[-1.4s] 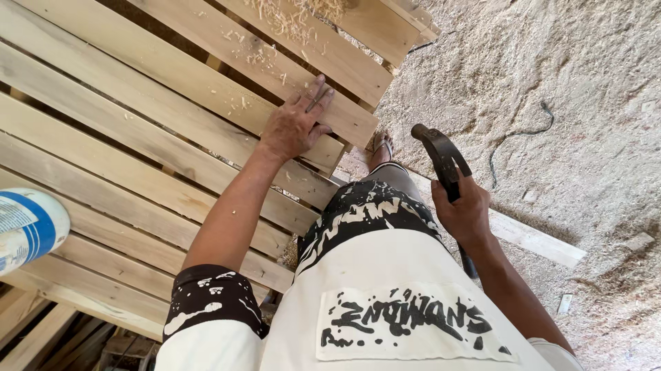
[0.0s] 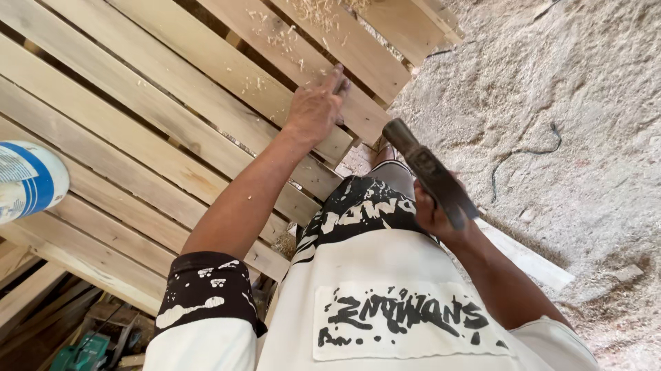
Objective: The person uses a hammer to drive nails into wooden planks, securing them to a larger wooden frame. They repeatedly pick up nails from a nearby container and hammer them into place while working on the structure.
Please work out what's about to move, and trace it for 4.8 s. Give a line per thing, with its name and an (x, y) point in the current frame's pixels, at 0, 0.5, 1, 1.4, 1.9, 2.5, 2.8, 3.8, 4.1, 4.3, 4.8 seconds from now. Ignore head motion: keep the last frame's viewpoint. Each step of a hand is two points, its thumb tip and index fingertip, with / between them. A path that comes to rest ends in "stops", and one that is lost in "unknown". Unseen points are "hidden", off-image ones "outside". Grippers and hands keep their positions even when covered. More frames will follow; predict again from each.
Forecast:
black claw hammer: (432, 177) (399, 154) (395, 136) (467, 161) (462, 165) (456, 168) (439, 184) (453, 239) (465, 242) (456, 232) (385, 273)
left hand: (337, 114)/(347, 83) (336, 106)/(349, 82) (336, 106)/(344, 81) (340, 138)/(334, 110) (361, 261)/(354, 265) (296, 268)/(280, 279) (299, 265)/(285, 273) (298, 263)/(283, 271) (293, 268)/(282, 265) (294, 271)/(290, 264) (311, 332)/(312, 334)
right hand: (415, 176)/(417, 161) (405, 167)/(407, 164) (396, 156)/(403, 152) (456, 171)/(461, 172) (465, 240)/(475, 246) (437, 166)/(446, 170) (429, 195)/(443, 200) (433, 249)/(450, 244) (454, 251)/(468, 247) (446, 242)/(456, 243) (373, 276)/(385, 272)

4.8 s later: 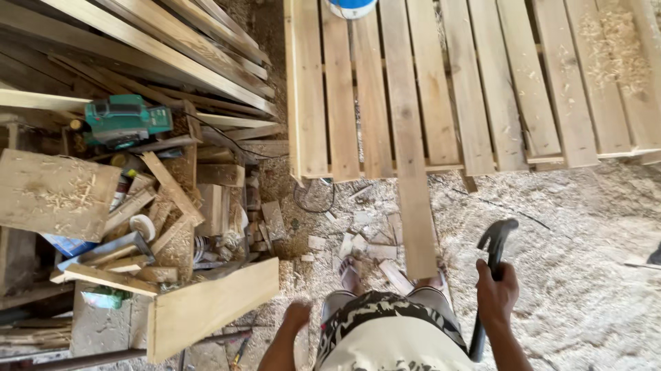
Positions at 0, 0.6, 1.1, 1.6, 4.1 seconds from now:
black claw hammer: (492, 270) (430, 238) (432, 242) (435, 240) hidden
left hand: (320, 296)/(312, 303) (317, 296)/(317, 301) (291, 273)/(287, 281) (306, 306)/(301, 314) outside
right hand: (480, 263)/(486, 273) (418, 238)/(432, 242) (418, 238)/(433, 243) (418, 232)/(436, 239) (343, 362)/(351, 348)

